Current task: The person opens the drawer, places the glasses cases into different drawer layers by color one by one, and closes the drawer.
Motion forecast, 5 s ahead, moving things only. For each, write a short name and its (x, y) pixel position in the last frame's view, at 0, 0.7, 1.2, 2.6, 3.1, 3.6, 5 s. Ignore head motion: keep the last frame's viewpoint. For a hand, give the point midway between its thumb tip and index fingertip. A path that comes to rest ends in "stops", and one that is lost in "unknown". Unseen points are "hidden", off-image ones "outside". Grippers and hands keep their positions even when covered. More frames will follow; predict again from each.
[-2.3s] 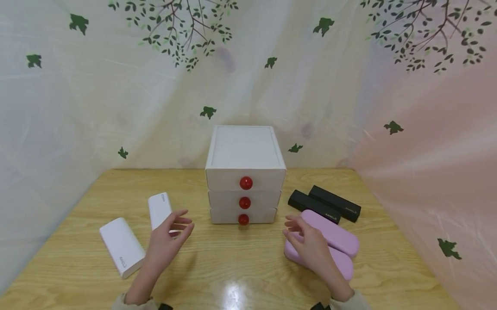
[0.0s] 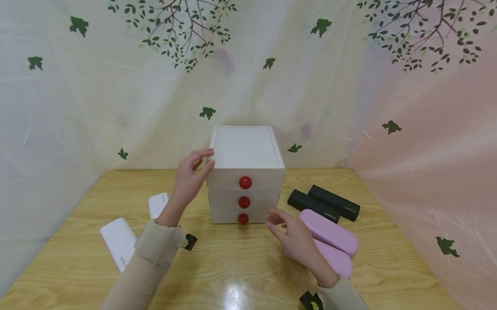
white drawer with red knob: (245, 179) (245, 179) (245, 179) (245, 179) (245, 180) (244, 180) (245, 191)
right hand: (268, 218) (256, 204) (248, 193) (244, 184) (244, 183) (244, 180) (245, 198)

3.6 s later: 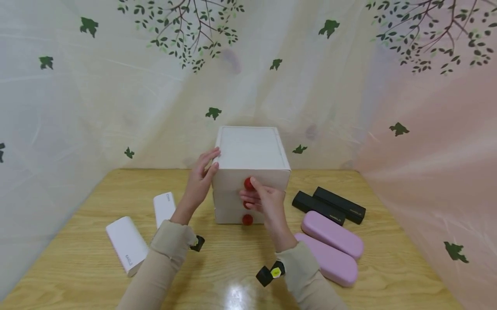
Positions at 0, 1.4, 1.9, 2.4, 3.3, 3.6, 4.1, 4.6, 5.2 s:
white drawer with red knob: (250, 181) (251, 191) (251, 197) (251, 201) (252, 215) (252, 219) (254, 222) (254, 226) (255, 228)
right hand: (250, 181) (251, 198) (251, 206) (250, 212) (253, 231) (254, 237) (254, 245) (255, 249) (255, 252)

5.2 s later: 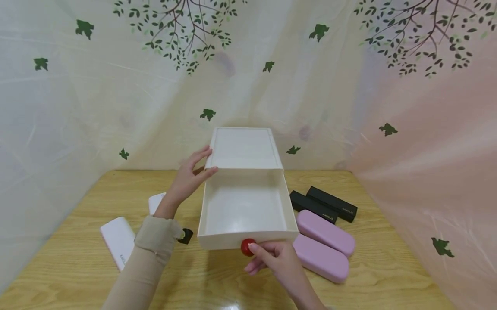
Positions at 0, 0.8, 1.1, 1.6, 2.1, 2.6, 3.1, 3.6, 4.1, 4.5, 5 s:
right hand: (247, 249) (263, 252) (275, 250) (293, 246) (301, 242) (302, 253) (306, 254) (307, 252) (310, 257) (312, 261) (315, 263)

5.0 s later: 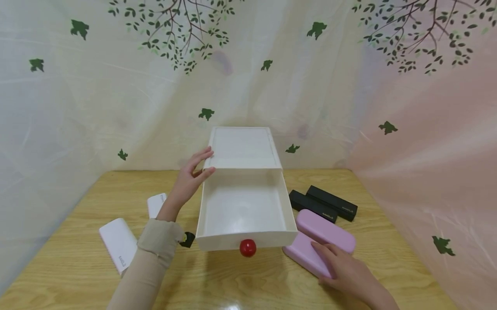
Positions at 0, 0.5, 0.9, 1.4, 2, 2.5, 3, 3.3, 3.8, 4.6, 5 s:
pink glasses case: (316, 257) (317, 253) (322, 238) (328, 221) (325, 195) (291, 186) (268, 186) (254, 186) (245, 193) (244, 195) (243, 190)
right hand: (316, 262) (318, 256) (325, 245) (336, 229) (330, 202) (300, 192) (275, 192) (264, 194) (252, 199) (248, 201) (247, 194)

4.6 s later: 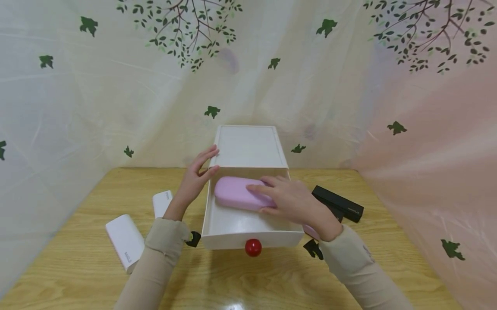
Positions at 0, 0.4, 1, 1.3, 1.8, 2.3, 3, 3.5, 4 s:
pink glasses case: (249, 194) (248, 189) (247, 184) stops
pink glasses case: (313, 232) (313, 232) (313, 232) (313, 232) (313, 232) (313, 232) (313, 232) (313, 232) (329, 236)
right hand: (254, 200) (253, 193) (253, 186) (254, 186) (264, 185) (279, 186) (299, 191) (310, 210) (324, 229)

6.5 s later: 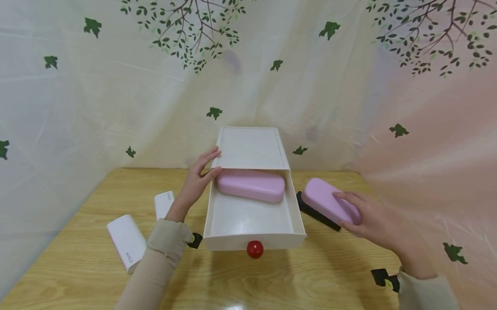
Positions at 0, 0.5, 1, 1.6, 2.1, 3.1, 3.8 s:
pink glasses case: (332, 203) (324, 180) (275, 186) (252, 197) (250, 207) stops
right hand: (338, 210) (330, 189) (283, 194) (257, 206) (254, 212) (254, 214) (260, 208)

